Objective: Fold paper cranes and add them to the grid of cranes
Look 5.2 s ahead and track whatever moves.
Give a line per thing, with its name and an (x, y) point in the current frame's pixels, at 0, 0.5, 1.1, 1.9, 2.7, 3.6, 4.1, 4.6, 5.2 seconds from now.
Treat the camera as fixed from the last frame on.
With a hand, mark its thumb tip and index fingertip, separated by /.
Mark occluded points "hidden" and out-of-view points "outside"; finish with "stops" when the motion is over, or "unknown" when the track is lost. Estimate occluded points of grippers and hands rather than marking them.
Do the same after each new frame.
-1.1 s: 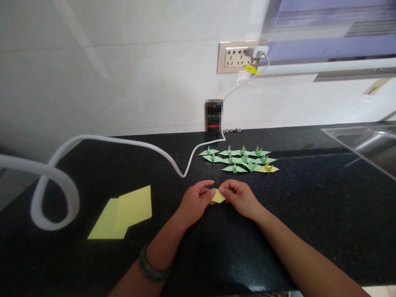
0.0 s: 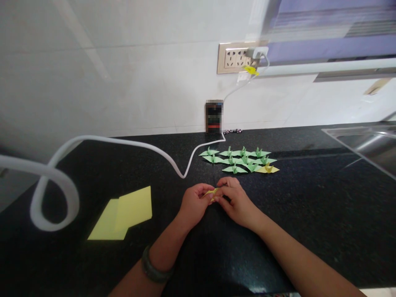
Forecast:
right hand: (219, 197)/(215, 199) (220, 195)/(220, 195) (220, 197)/(220, 192) (221, 198)/(221, 184) (220, 191)/(219, 191) (221, 193)/(220, 194) (222, 193)/(219, 194) (220, 196)/(213, 192) (219, 196)/(214, 199)

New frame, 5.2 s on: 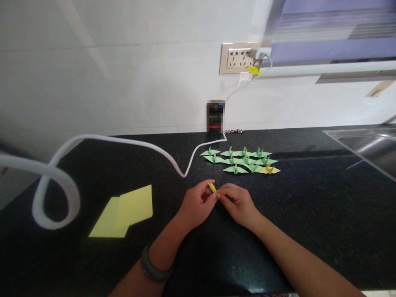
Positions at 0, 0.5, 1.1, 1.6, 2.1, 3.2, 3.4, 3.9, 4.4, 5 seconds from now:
left hand: (217, 196)/(217, 182) (217, 196)/(217, 183) (213, 199)/(218, 185) (219, 196)/(214, 183) (215, 193)/(217, 195) (213, 188)/(215, 191) (210, 186)/(213, 189) (214, 189)/(216, 188) (215, 191)/(218, 190) (215, 193)/(217, 187)
right hand: (219, 195)/(214, 198) (220, 197)/(217, 202) (221, 196)/(219, 201) (224, 189)/(222, 193) (221, 191)/(220, 196) (218, 197)/(212, 191) (221, 194)/(218, 188) (221, 195)/(217, 194) stops

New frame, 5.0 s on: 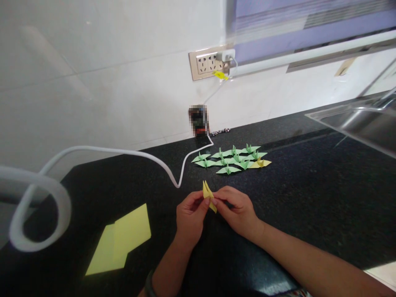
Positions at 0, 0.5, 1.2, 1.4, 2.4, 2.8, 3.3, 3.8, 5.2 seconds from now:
partly folded yellow paper crane: (209, 196) (209, 197) (207, 197) (207, 198) (205, 198) (207, 201) (210, 203) (213, 210) (215, 215)
left hand: (209, 200)/(210, 194) (211, 201)/(212, 194) (206, 199)/(206, 193) (208, 199)/(207, 194) (209, 200)/(208, 198) (210, 200)/(210, 197) (214, 203)/(215, 203) (218, 207)/(220, 209) (220, 210)/(220, 216)
right hand: (216, 202)/(210, 199) (217, 199)/(212, 198) (216, 196)/(213, 194) (214, 197)/(213, 197) (214, 204)/(208, 202) (211, 201)/(212, 203) (214, 203)/(212, 200) (215, 195)/(214, 193) (213, 207)/(215, 207)

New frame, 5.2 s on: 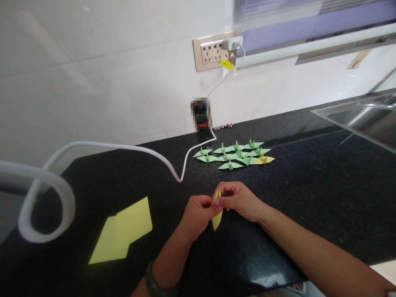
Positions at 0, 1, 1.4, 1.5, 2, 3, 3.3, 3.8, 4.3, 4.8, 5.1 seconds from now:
partly folded yellow paper crane: (217, 210) (208, 197) (205, 194) (203, 192) (204, 192) (210, 200) (215, 200) (215, 200) (213, 199) (213, 205) (215, 188)
left hand: (222, 205)/(222, 211) (210, 192)/(211, 193) (206, 189)/(207, 191) (203, 188)/(205, 190) (204, 188)/(207, 189) (209, 190)/(214, 194) (210, 191)/(217, 196) (215, 194)/(220, 198) (214, 194)/(215, 196) (206, 189)/(211, 192) (214, 195)/(216, 191)
right hand: (215, 202)/(216, 202) (209, 204)/(213, 210) (211, 205)/(216, 209) (212, 202)/(216, 209) (209, 205)/(217, 211) (218, 203)/(208, 201) (216, 195)/(216, 200) (215, 194)/(219, 196) (216, 194)/(220, 197) (214, 201)/(219, 203) (219, 194)/(220, 196)

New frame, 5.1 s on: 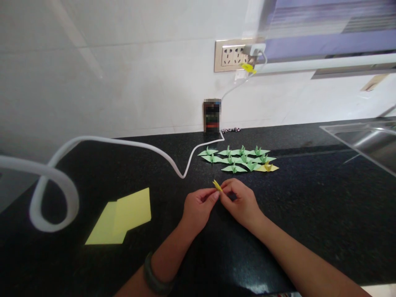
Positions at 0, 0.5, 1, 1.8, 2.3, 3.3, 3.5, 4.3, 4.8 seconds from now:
partly folded yellow paper crane: (218, 187) (213, 196) (215, 197) (214, 194) (215, 192) (213, 191) (216, 186) stops
left hand: (218, 194)/(219, 191) (210, 187)/(213, 192) (215, 191)/(217, 199) (218, 200)/(220, 196) (218, 198)/(222, 196) (216, 193)/(218, 199) (216, 191)/(219, 195) (215, 191)/(214, 191) (215, 193)/(219, 192)
right hand: (222, 194)/(222, 196) (225, 194)/(216, 188) (221, 204)/(214, 205) (221, 198)/(218, 200) (221, 193)/(220, 198) (217, 196)/(220, 199) (219, 194)/(222, 196) (220, 192)/(222, 194) (222, 193)/(219, 192)

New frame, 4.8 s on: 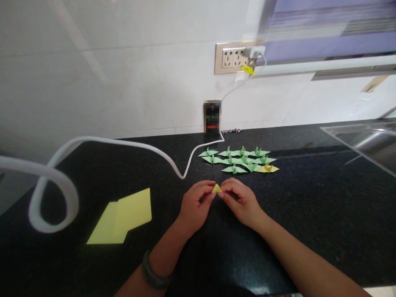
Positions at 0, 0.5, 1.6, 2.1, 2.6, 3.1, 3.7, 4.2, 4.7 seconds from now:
partly folded yellow paper crane: (217, 189) (217, 190) (215, 191) (214, 202) (217, 188) (217, 195) stops
right hand: (222, 194)/(218, 192) (222, 193)/(216, 186) (218, 196)/(219, 198) (216, 202)/(217, 204) (220, 194)/(220, 197) (220, 193)/(220, 193) (223, 197)/(219, 196) stops

